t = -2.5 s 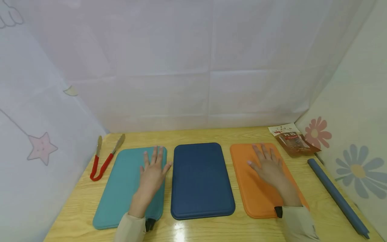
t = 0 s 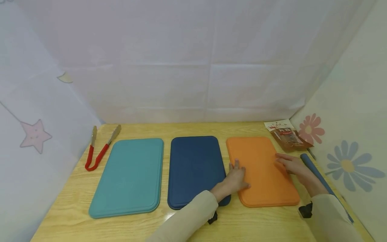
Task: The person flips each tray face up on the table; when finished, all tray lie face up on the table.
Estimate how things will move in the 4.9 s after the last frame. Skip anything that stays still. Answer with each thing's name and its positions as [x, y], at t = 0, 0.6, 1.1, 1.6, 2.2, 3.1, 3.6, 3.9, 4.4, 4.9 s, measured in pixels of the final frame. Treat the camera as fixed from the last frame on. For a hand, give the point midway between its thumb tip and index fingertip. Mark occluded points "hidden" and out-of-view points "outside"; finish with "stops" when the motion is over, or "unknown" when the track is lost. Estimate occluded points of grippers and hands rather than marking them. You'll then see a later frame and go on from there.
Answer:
orange tray: [260, 170] [264, 167] [265, 163] [261, 159] [250, 156] [239, 159] [237, 160] [237, 162] [241, 165] [251, 167]
left hand: [243, 177] [242, 174] [240, 172] [245, 169] [247, 158] [237, 156] [225, 155] [218, 162] [217, 162] [221, 156]
right hand: [271, 156] [282, 151] [280, 143] [267, 131] [246, 128] [226, 129] [216, 135] [229, 147] [252, 164] [264, 163]

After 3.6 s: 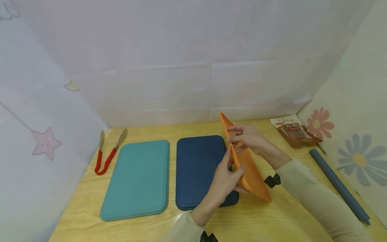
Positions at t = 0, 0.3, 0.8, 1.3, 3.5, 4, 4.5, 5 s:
orange tray: [244, 159] [243, 161] [248, 163] [259, 165] [269, 159] stops
left hand: [231, 154] [225, 161] [223, 161] [227, 155] [211, 153] [178, 174] stops
right hand: [222, 134] [235, 146] [259, 162] [271, 161] [271, 151] [221, 155] [218, 159] [225, 153]

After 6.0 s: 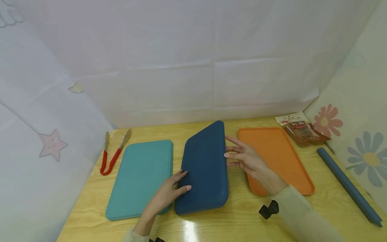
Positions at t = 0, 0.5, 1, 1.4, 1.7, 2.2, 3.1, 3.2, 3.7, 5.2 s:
dark blue tray: [204, 167] [208, 166] [211, 163] [209, 161] [209, 160] [203, 162] [198, 167] [198, 167] [203, 169] [212, 166]
left hand: [185, 179] [193, 198] [199, 199] [203, 194] [205, 192] [196, 191] [176, 184] [176, 183] [169, 168] [179, 164]
right hand: [221, 145] [220, 140] [215, 137] [209, 134] [208, 134] [211, 143] [214, 166] [215, 167] [221, 165] [229, 150]

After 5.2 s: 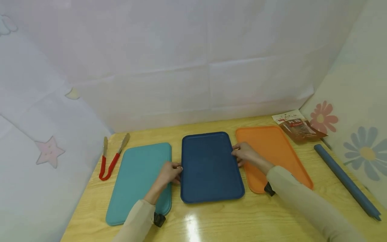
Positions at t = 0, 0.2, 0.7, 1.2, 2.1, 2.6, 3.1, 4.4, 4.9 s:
teal tray: [141, 182] [141, 182] [141, 182] [141, 182] [141, 182] [141, 182] [144, 178] [145, 174] [148, 176]
left hand: [178, 166] [178, 166] [178, 165] [178, 165] [148, 165] [123, 180] [124, 177] [124, 176] [128, 178]
right hand: [227, 150] [227, 150] [227, 149] [228, 149] [207, 154] [165, 170] [160, 170] [167, 157] [165, 158]

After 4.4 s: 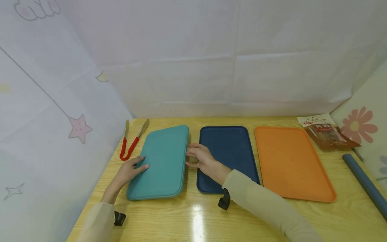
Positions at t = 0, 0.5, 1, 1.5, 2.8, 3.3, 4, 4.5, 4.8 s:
teal tray: [161, 162] [164, 164] [165, 164] [165, 163] [167, 152] [158, 157] [145, 166] [141, 174] [142, 175]
left hand: [141, 161] [145, 163] [142, 177] [145, 192] [156, 189] [140, 189] [108, 185] [96, 189] [96, 188]
right hand: [183, 147] [182, 148] [179, 144] [177, 141] [170, 134] [170, 144] [167, 173] [170, 170] [171, 168]

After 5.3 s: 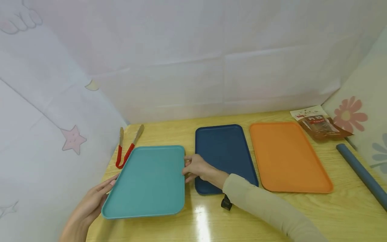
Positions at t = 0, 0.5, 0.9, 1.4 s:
teal tray: [149, 179] [156, 168] [158, 163] hidden
left hand: [113, 177] [123, 168] [126, 163] unknown
right hand: [178, 165] [179, 155] [179, 152] unknown

